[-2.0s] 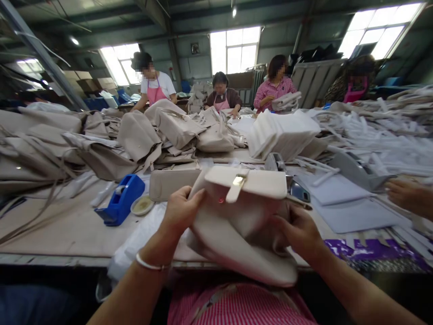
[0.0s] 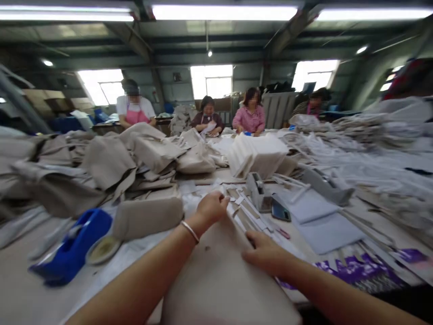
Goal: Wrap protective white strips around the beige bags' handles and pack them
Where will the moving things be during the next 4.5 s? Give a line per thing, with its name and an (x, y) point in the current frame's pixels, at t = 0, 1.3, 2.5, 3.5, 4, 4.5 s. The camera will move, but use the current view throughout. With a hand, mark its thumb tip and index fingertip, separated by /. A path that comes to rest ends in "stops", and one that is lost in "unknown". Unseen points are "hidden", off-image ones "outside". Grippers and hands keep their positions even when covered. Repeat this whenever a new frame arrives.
beige bag with gold clasp: (220, 275) (157, 318) (211, 263) (233, 274) (210, 291) (184, 312)
left hand: (227, 197)/(224, 203) (175, 269)/(183, 276) (192, 237)/(195, 231) (203, 227)/(204, 233) outside (180, 289)/(186, 303)
right hand: (245, 258)/(239, 248) (238, 261)/(242, 264) unknown

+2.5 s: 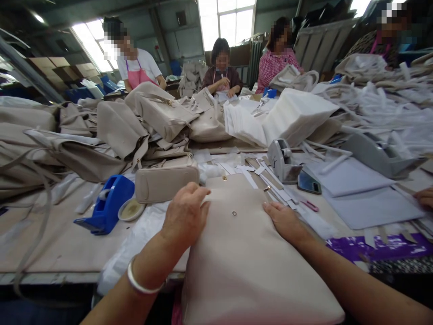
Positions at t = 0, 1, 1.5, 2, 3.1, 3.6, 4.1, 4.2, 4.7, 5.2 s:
beige bag with gold clasp: (247, 257) (267, 258) (238, 274) (207, 292) (258, 271) (273, 211) (268, 193) stops
left hand: (210, 206)/(212, 199) (222, 197)/(222, 203) (156, 324)/(157, 324) (199, 254)/(206, 263) (211, 201)/(209, 211) (230, 207)/(241, 195) unknown

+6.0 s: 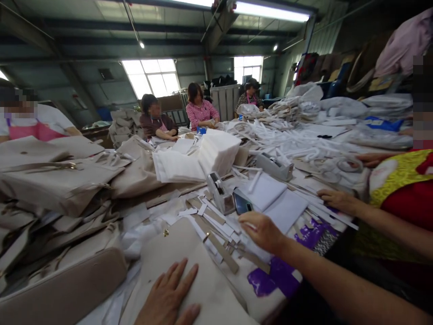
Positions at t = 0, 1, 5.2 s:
white tissue sheet: (264, 192) (264, 192) (272, 201)
right hand: (243, 225)/(238, 224) (249, 191)/(252, 193) (263, 204)/(262, 201)

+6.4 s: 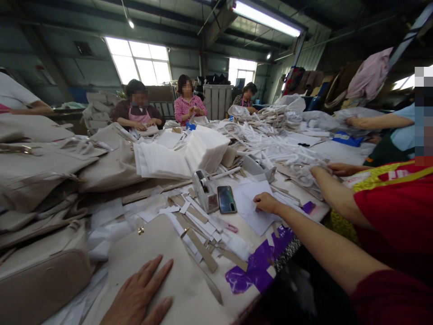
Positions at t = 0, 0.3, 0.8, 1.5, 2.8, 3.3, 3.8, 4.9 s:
white tissue sheet: (257, 205) (256, 205) (256, 204) (233, 170) (162, 281) (158, 279) (166, 275) (153, 271)
left hand: (166, 296)/(170, 263) (167, 297)/(170, 264) (167, 297)/(170, 264) (164, 301)/(169, 266) outside/(71, 315) outside/(129, 298) outside/(130, 296) (152, 279)/(161, 256)
right hand: (250, 206)/(255, 208) (250, 207)/(255, 209) (254, 205)/(255, 207) (234, 162)/(227, 161) outside (146, 300)/(159, 278) (180, 262)/(177, 257) outside

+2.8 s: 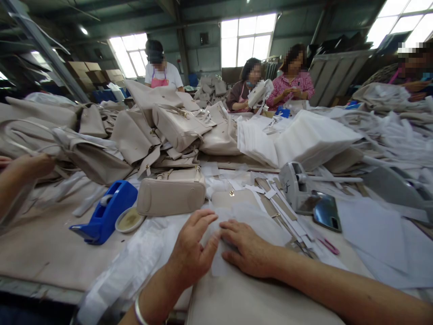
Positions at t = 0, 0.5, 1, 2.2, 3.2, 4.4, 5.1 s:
white tissue sheet: (244, 237) (240, 232) (244, 234) (239, 226) stops
left hand: (217, 235)/(220, 220) (231, 270)/(239, 233) (221, 258)/(239, 232) (261, 233)/(262, 220) (265, 252)/(262, 222) (263, 263)/(272, 231) unknown
right hand: (225, 257)/(216, 236) (256, 245)/(261, 235) (281, 236)/(273, 229) (231, 259)/(220, 246) (276, 276)/(262, 230) (238, 248)/(232, 214) (288, 210)/(277, 200)

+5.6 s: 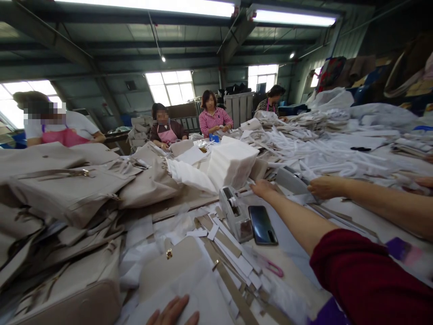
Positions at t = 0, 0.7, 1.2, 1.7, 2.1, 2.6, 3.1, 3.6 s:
beige bag with gold clasp: (186, 302) (186, 302) (186, 302) outside outside outside outside outside
white foam stick: (252, 183) (210, 209) (159, 309) hidden hidden hidden hidden hidden
right hand: (251, 189)/(255, 187) (236, 219)/(234, 215) (192, 290)/(186, 295) (167, 269)/(170, 260) (154, 271)/(166, 253) outside outside outside

